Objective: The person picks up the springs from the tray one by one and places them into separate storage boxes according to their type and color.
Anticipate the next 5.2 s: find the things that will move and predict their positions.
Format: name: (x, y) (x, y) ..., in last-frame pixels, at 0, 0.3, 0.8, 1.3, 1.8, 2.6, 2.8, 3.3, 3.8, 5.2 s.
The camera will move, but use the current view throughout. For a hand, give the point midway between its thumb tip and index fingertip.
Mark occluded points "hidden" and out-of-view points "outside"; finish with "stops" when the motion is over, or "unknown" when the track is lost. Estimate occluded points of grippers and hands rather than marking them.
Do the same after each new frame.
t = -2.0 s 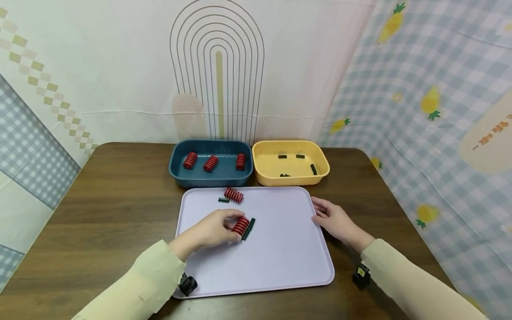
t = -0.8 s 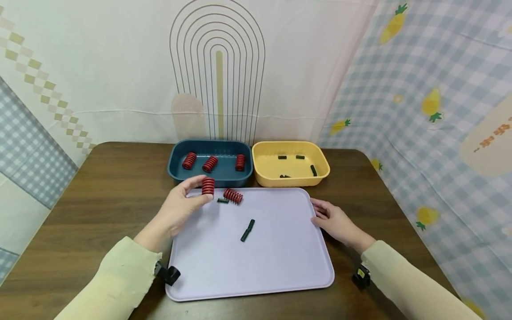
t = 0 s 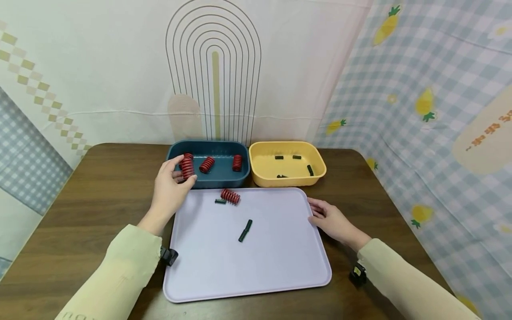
large red coil spring: (187, 166) (189, 165) (190, 165) (204, 174) stops
small dark green spring: (220, 202) (220, 202) (220, 202) (220, 202) (220, 202) (220, 202) (220, 203) (221, 206) (227, 196) (265, 175)
left hand: (192, 166) (193, 164) (194, 164) (196, 164) (208, 175) (222, 202) (221, 205) (220, 207) (228, 196) (262, 173)

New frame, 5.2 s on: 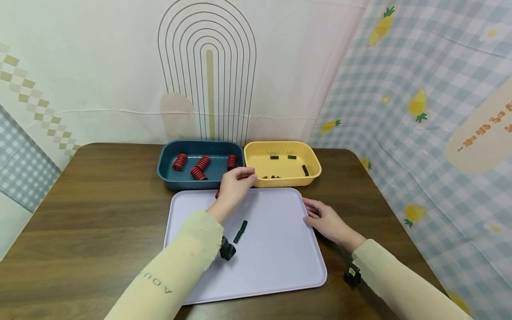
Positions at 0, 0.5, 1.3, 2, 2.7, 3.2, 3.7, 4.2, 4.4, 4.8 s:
small dark green spring: (238, 237) (238, 237) (239, 235) (240, 235) (241, 235) (240, 221) (240, 203) (254, 182) (259, 177) (260, 172)
left hand: (258, 173) (249, 195) (241, 234) (242, 237) (244, 236) (244, 223) (244, 203) (258, 183) (263, 177) (264, 172)

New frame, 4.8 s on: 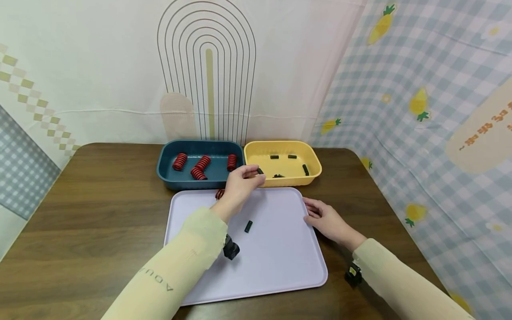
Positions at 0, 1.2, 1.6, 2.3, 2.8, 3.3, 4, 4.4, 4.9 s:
small dark green spring: (260, 172) (282, 176) stops
small dark green spring: (248, 227) (248, 227) (248, 227) (248, 227) (248, 227) (249, 227) (251, 228) (251, 226) (253, 208)
left hand: (264, 171) (258, 185) (253, 203) (253, 225) (254, 225) (254, 226) (256, 227) (256, 224) (256, 206)

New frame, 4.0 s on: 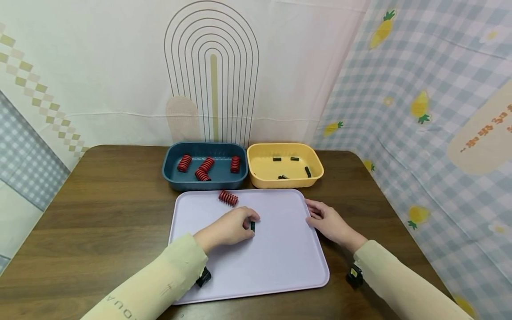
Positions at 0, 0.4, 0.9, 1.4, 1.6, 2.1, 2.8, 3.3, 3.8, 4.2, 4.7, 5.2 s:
small dark green spring: (253, 227) (253, 224) (254, 206) (258, 182) (263, 179) (266, 172) (264, 166) stops
left hand: (258, 227) (258, 224) (259, 206) (263, 183) (268, 179) (269, 172) (263, 173) (245, 182) (228, 192) (230, 195) (232, 199) (231, 201)

